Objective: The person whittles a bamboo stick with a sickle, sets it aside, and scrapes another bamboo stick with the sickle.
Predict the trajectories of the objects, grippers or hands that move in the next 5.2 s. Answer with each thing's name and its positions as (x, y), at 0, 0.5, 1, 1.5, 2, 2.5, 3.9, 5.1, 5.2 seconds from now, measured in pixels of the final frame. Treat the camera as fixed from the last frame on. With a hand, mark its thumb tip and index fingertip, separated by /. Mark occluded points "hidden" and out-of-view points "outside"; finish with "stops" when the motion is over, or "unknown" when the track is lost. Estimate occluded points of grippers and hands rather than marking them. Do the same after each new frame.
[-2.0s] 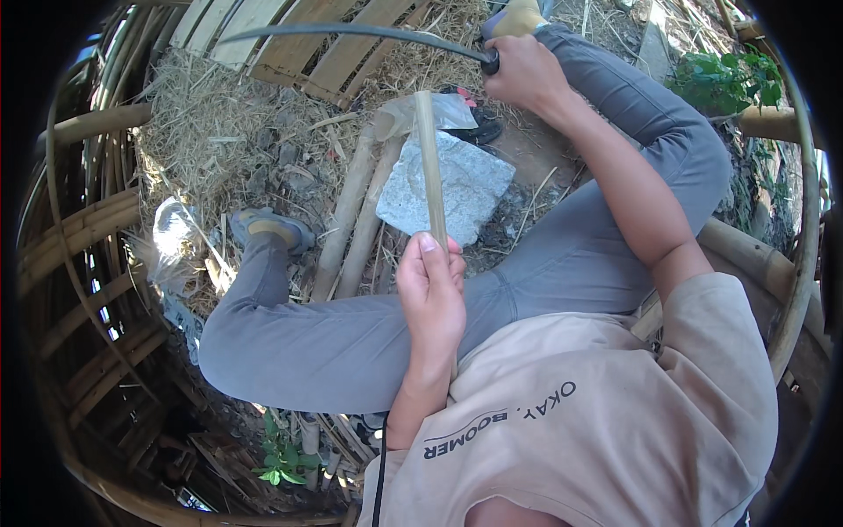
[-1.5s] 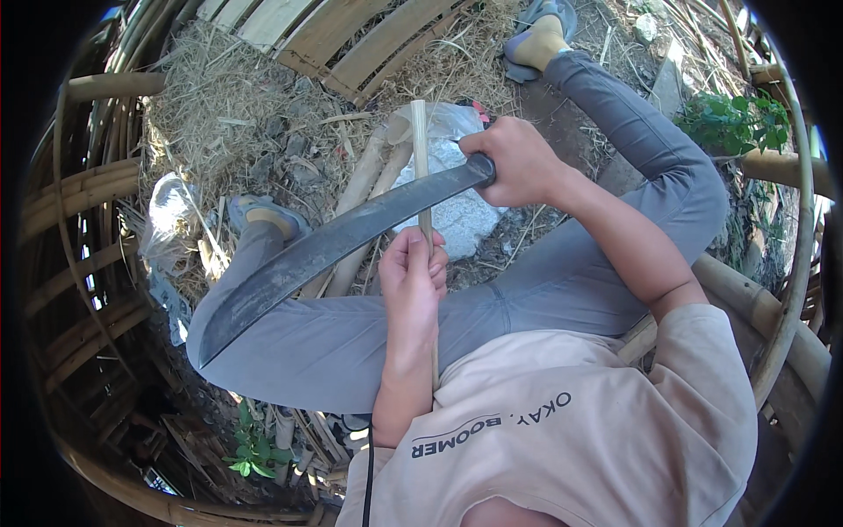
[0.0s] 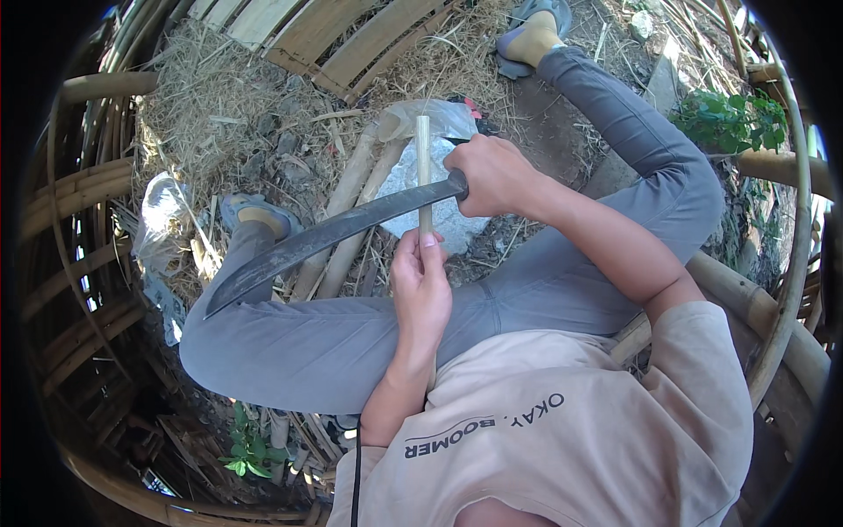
long dark-bladed sickle: (362, 217) (384, 149) outside (345, 202) (364, 222) (382, 61) (356, 211) (331, 187) (331, 187)
thin bamboo stick: (425, 223) (412, 223) (421, 221) (407, 232) (422, 225) (447, 232) (417, 217) (403, 222) (403, 223)
left hand: (427, 234)/(441, 240) (411, 235)/(429, 242) (411, 232)/(433, 244) (393, 233)/(413, 251) (416, 232)/(432, 248) (436, 244)/(455, 266) (409, 227)/(430, 242) (391, 228)/(416, 236) (391, 227)/(417, 236)
right hand: (471, 195)/(469, 181) (495, 141)/(493, 122) (546, 53)/(560, 52) (470, 176)/(476, 164) (478, 181)/(475, 161) (500, 107)/(497, 87) (472, 164)/(467, 143) (448, 208)/(467, 192) (446, 207)/(469, 190)

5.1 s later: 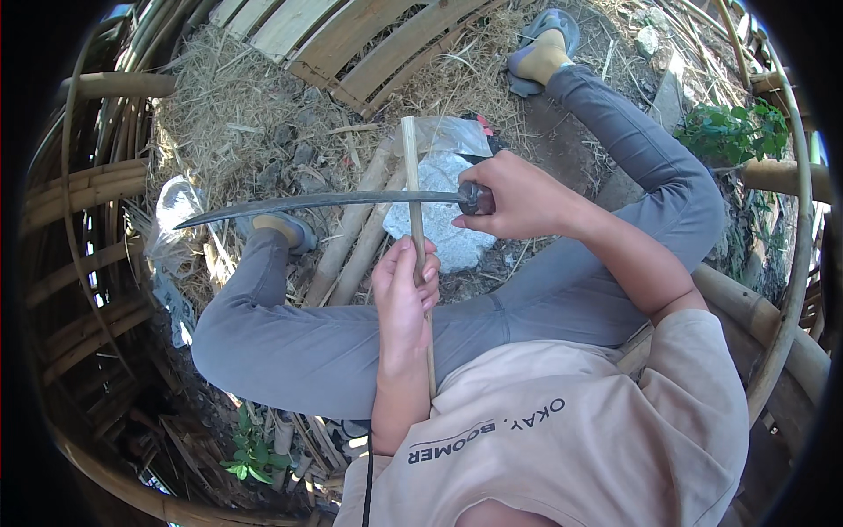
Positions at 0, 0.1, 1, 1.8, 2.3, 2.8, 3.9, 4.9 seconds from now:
long dark-bladed sickle: (349, 198) (350, 198) (378, 204) (377, 63) (368, 223) (377, 176) (374, 200) (391, 147)
thin bamboo stick: (418, 233) (418, 235) (438, 234) (441, 237) (442, 235) (432, 235) (434, 241) (432, 244)
left hand: (405, 239)/(429, 248) (406, 238)/(430, 247) (431, 243)/(451, 257) (427, 236)/(452, 255) (440, 245)/(453, 260) (445, 247)/(450, 260) (445, 244)/(449, 254) (452, 250)/(447, 253)
right hand: (460, 222)/(479, 206) (459, 220)/(481, 205) (488, 168)/(482, 150) (488, 121)/(504, 119) (482, 191)/(479, 175) (493, 150)/(489, 131) (489, 178)/(485, 164) (498, 136)/(499, 115)

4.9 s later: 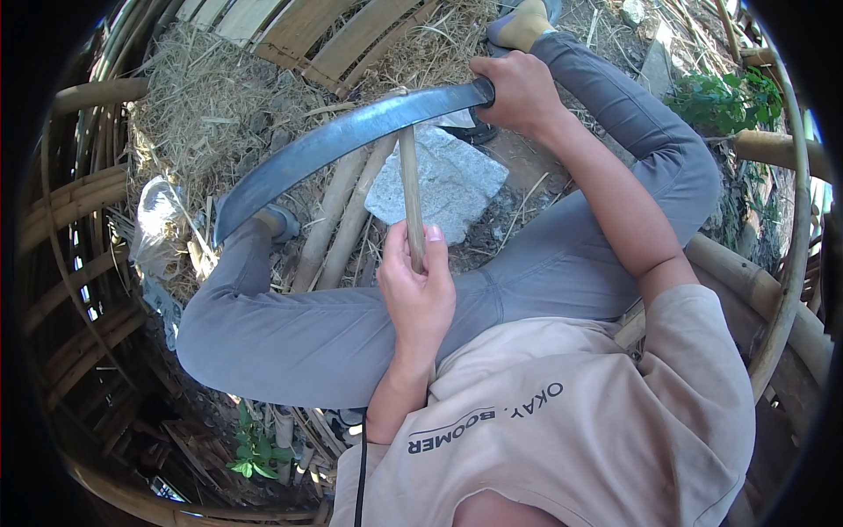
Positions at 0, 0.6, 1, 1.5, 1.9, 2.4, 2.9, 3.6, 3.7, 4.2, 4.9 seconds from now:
long dark-bladed sickle: (366, 124) (340, 170) (349, 228) (349, 238) (353, 181) (344, 43) (339, 209) (450, 23) (411, 34) (327, 157) (338, 204)
thin bamboo stick: (414, 221) (401, 210) (403, 223) (396, 229) (397, 217) (405, 211) (403, 212) (440, 218) (407, 216) (385, 203) (409, 195)
left hand: (435, 226)/(430, 230) (400, 219)/(420, 228) (405, 226)/(414, 226) (405, 233)/(412, 231) (405, 230)/(416, 230) (405, 221)/(422, 232) (408, 221)/(421, 223) (440, 238)/(449, 241) (417, 228)/(429, 238) (381, 202)/(403, 224) (405, 205)/(423, 236)
right hand: (478, 105)/(478, 84) (461, 148)/(464, 135) (457, 185)/(453, 171) (453, 179)/(445, 157) (469, 128)/(466, 107) (470, 89)/(489, 86) (460, 178)/(451, 163) (495, 60)/(501, 53) (488, 66)/(502, 61) (441, 142)/(453, 132) (467, 165)/(460, 144)

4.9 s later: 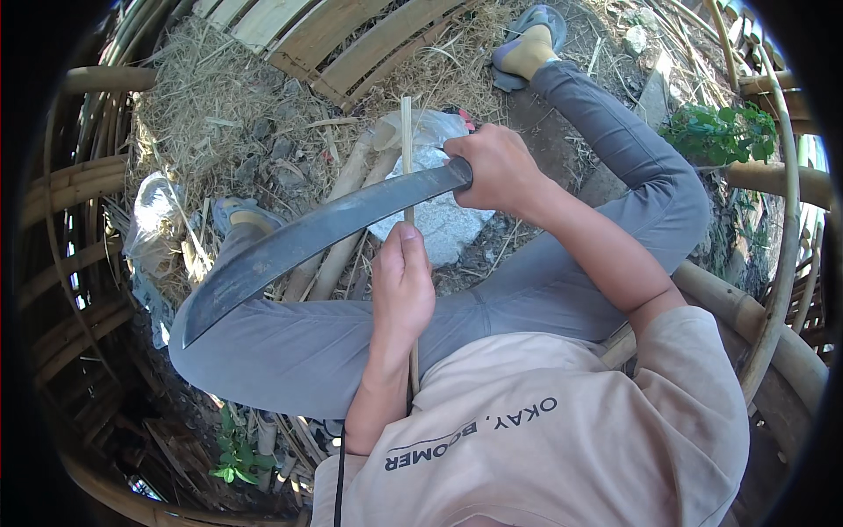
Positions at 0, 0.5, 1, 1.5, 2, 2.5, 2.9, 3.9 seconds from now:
long dark-bladed sickle: (340, 219) (369, 86) (336, 176) (334, 216) (358, 125) (339, 111) (341, 218) (335, 219)
thin bamboo stick: (410, 216) (401, 227) (390, 230) (404, 223) (412, 241) (408, 234) (414, 230) (416, 220)
left hand: (405, 225)/(421, 256) (400, 239)/(416, 268) (388, 233)/(404, 262) (400, 232)/(417, 262) (412, 254)/(426, 281) (408, 248)/(423, 274) (415, 239)/(420, 256) (407, 221)/(432, 243)
right hand: (466, 189)/(461, 168) (489, 116)/(491, 101) (466, 163)/(461, 149) (462, 191)/(458, 178) (486, 120)/(486, 106) (461, 155)/(479, 148) (464, 195)/(456, 177) (455, 198)/(466, 188)

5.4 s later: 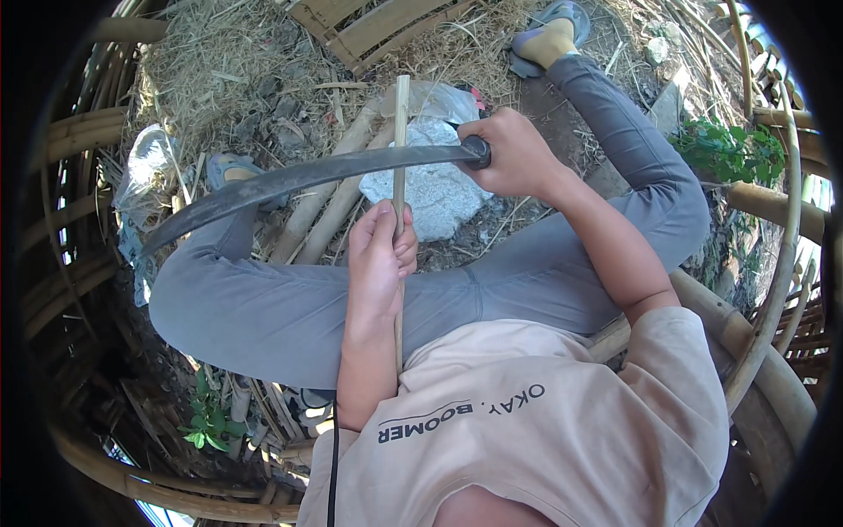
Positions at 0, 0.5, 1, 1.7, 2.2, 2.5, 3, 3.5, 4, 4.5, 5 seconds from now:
long dark-bladed sickle: (329, 169) (353, 180) (414, 22) (337, 186) (335, 198) (334, 203) (338, 205) (384, 56) (338, 155) (343, 184) (368, 150)
thin bamboo stick: (399, 204) (405, 200) (417, 213) (394, 208) (407, 209) (404, 211) (404, 207) (428, 204) (401, 201) (406, 209) (417, 203)
left hand: (390, 201)/(409, 219) (397, 204)/(417, 223) (399, 214)/(419, 239) (387, 206)/(405, 223) (397, 205)/(416, 222) (393, 204)/(414, 221) (397, 213)/(415, 230) (418, 212)/(438, 231) (395, 205)/(412, 222) (412, 215)/(422, 222) (423, 213)/(432, 222)
right hand: (463, 153)/(473, 147) (474, 166)/(466, 142) (516, 86)/(520, 70) (459, 179)/(459, 168) (456, 190)/(455, 182) (458, 195)/(456, 185) (459, 183)/(455, 166) (494, 105)/(489, 82) (454, 162)/(463, 154) (463, 170)/(464, 158) (488, 134)/(485, 118)

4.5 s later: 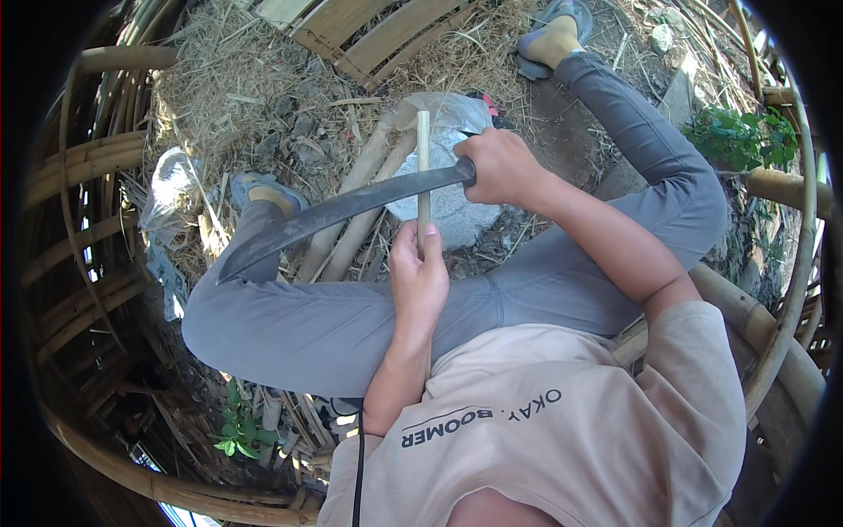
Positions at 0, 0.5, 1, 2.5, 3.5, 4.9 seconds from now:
long dark-bladed sickle: (362, 199) (384, 164) (433, 31) (371, 141) (395, 157) (473, 62)
thin bamboo stick: (424, 220) (434, 214) (452, 213) (434, 207) (436, 219) (250, 278)
left hand: (430, 225)/(441, 232) (441, 223)/(451, 231) (455, 224)/(464, 236) (443, 219)/(447, 227) (455, 233)/(449, 238) (149, 223)/(162, 189)
right hand: (479, 177)/(478, 165) (500, 140)/(495, 125) (502, 101)/(515, 97) (489, 151)/(494, 148) (506, 146)/(507, 133) (452, 269)/(422, 236)

